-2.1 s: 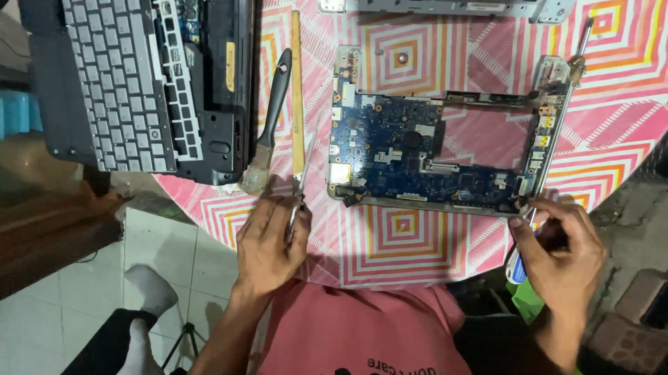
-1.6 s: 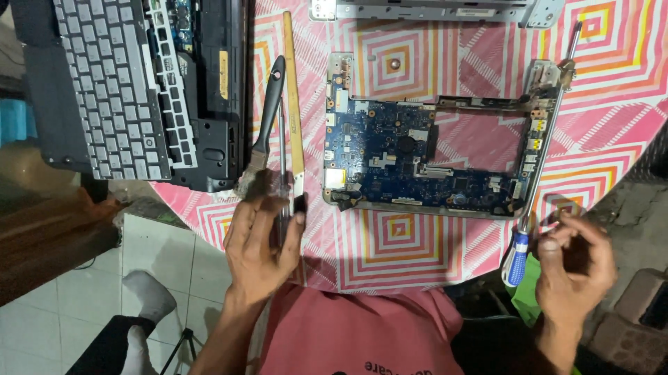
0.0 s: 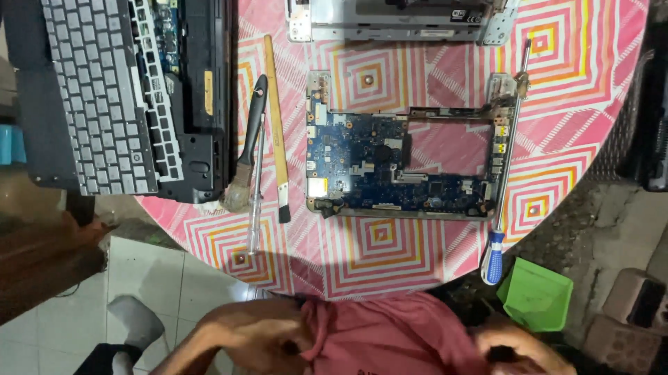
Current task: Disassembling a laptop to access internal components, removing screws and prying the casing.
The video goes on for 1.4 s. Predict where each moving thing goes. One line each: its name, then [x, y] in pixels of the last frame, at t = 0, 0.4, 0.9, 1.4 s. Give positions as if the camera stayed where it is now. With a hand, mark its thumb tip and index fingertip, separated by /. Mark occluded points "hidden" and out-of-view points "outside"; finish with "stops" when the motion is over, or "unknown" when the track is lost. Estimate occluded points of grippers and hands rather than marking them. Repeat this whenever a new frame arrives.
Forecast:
long screwdriver with blue and white handle: [508, 167] [507, 158] [601, 168] [549, 157]
left hand: [305, 365]/[287, 366] [358, 218]/[353, 221] [334, 215]/[327, 199] [312, 225]/[307, 226]

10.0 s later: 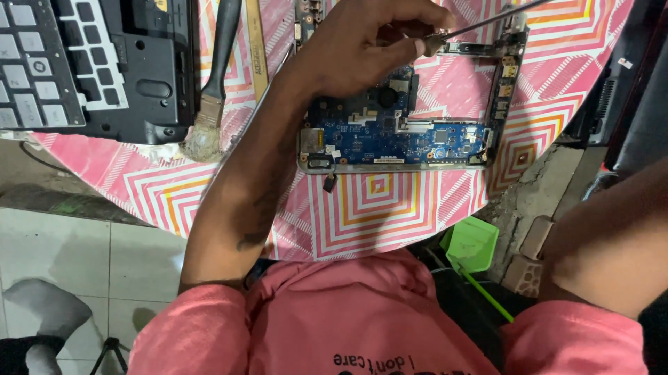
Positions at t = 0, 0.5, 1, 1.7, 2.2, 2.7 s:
long screwdriver with blue and white handle: hidden hidden [547, 4] [558, 3] outside [582, 7]
left hand: [419, 44]/[450, 24] [447, 30]/[472, 6] [475, 40]/[443, 40] [474, 35]/[464, 33] [475, 74]/outside [397, 78]/[406, 39]

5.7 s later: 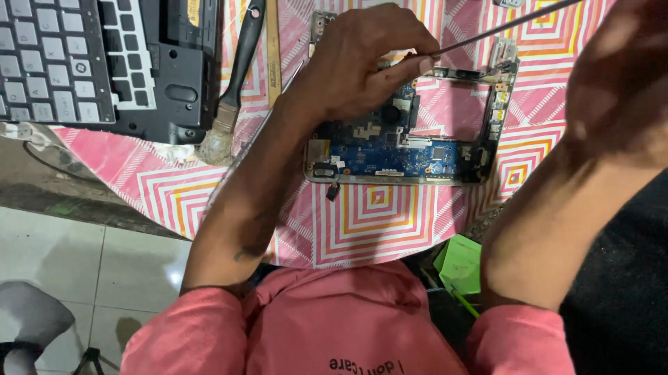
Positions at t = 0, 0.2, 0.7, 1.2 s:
long screwdriver with blue and white handle: [543, 12] [557, 14] [507, 10] [549, 14]
left hand: [434, 57]/[435, 54] [445, 64]/[425, 59] [450, 57]/[443, 36] [446, 60]/[438, 47]
right hand: outside [561, 9]/[525, 25] [480, 20]/[473, 30] [475, 32]/[461, 35]

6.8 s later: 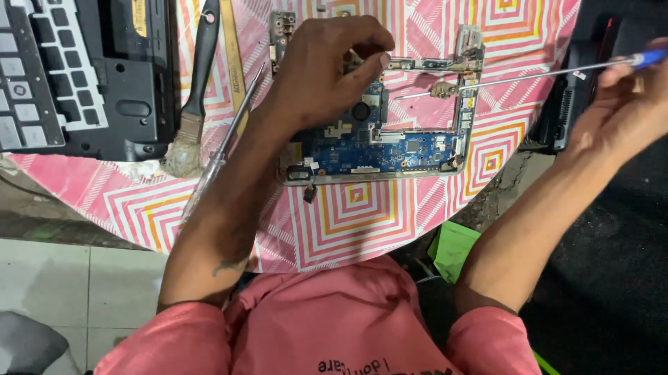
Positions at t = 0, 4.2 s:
left hand: [381, 57]/[386, 53] [461, 93]/[492, 71]

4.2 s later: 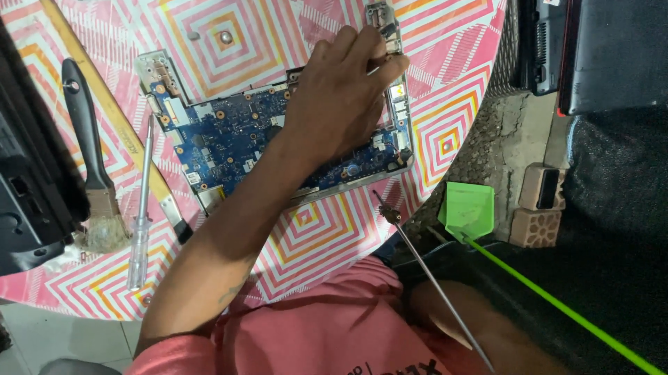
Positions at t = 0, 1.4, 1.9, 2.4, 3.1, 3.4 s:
long screwdriver with blue and white handle: hidden hidden hidden [461, 294] [493, 277] [519, 251]
left hand: [375, 85]/[397, 56] [376, 88]/[386, 76] [374, 117]/[392, 93] [387, 122]/[397, 102] [396, 109]/[397, 104] [398, 109]/[398, 102]

